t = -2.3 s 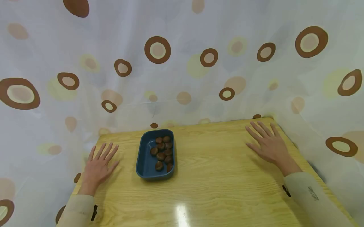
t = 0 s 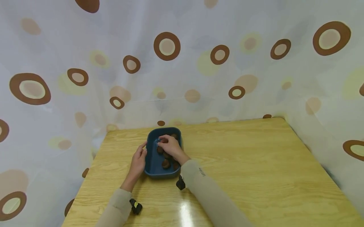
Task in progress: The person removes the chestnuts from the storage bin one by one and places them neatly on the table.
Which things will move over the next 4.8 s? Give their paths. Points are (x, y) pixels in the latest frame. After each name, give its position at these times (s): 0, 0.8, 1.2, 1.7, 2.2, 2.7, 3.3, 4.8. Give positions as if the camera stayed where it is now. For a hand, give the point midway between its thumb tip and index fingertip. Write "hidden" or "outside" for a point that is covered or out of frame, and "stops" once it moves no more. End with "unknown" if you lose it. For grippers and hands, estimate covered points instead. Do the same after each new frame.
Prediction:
brown chestnut: (160, 150) (156, 152) (155, 153) (155, 154) (155, 155) (155, 152) (161, 140) (193, 132)
right hand: (163, 139) (161, 150) (160, 153) (160, 154) (159, 155) (160, 151) (166, 140) (197, 131)

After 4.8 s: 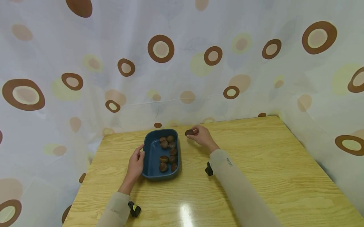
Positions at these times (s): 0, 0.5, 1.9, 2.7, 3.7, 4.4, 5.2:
brown chestnut: (164, 144) (164, 144) (164, 144) (164, 144) hidden (155, 152) (155, 155)
right hand: (193, 132) (195, 136) (195, 137) (183, 129) (164, 137) (159, 151) (158, 155)

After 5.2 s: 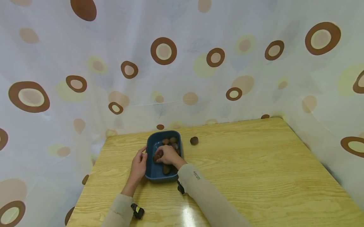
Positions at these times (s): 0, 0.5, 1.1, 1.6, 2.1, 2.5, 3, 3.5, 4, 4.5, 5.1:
brown chestnut: (158, 156) (156, 154) (155, 150) (158, 144) (171, 137) (185, 134) (199, 132) (203, 135) (203, 138) stops
right hand: (161, 156) (160, 154) (160, 148) (163, 143) (175, 137) (189, 133) (202, 131) (207, 134) (206, 137) stops

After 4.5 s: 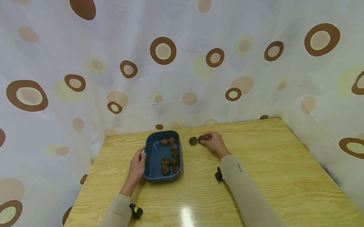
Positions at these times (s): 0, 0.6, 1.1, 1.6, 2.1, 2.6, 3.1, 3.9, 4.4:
brown chestnut: (164, 142) (164, 142) (164, 142) (164, 142) (164, 142) (164, 142) (163, 141) (162, 141) (158, 148)
right hand: (205, 138) (205, 138) (205, 138) (206, 134) (193, 129) (176, 130) (167, 133) (165, 138) (162, 145)

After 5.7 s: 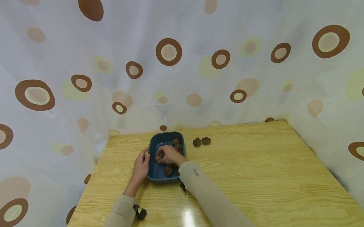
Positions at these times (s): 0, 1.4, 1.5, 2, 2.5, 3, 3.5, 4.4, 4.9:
brown chestnut: (159, 160) (157, 153) (157, 152) (162, 146) (176, 141) (194, 135) (207, 133) (215, 137) (214, 139)
right hand: (163, 158) (162, 152) (162, 152) (166, 146) (180, 141) (197, 134) (210, 132) (217, 136) (217, 138)

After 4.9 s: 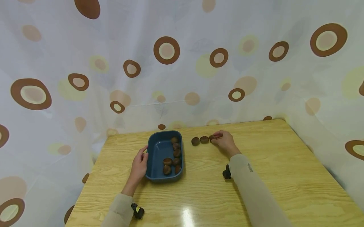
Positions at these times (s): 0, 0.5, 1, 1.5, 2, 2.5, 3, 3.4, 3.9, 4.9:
brown chestnut: (168, 161) (168, 161) (168, 161) (168, 161) (168, 161) (168, 161) (168, 161) (168, 161) (168, 161) (159, 166)
right hand: (215, 137) (215, 137) (214, 137) (215, 137) (215, 135) (206, 129) (187, 132) (172, 142) (167, 149) (161, 166)

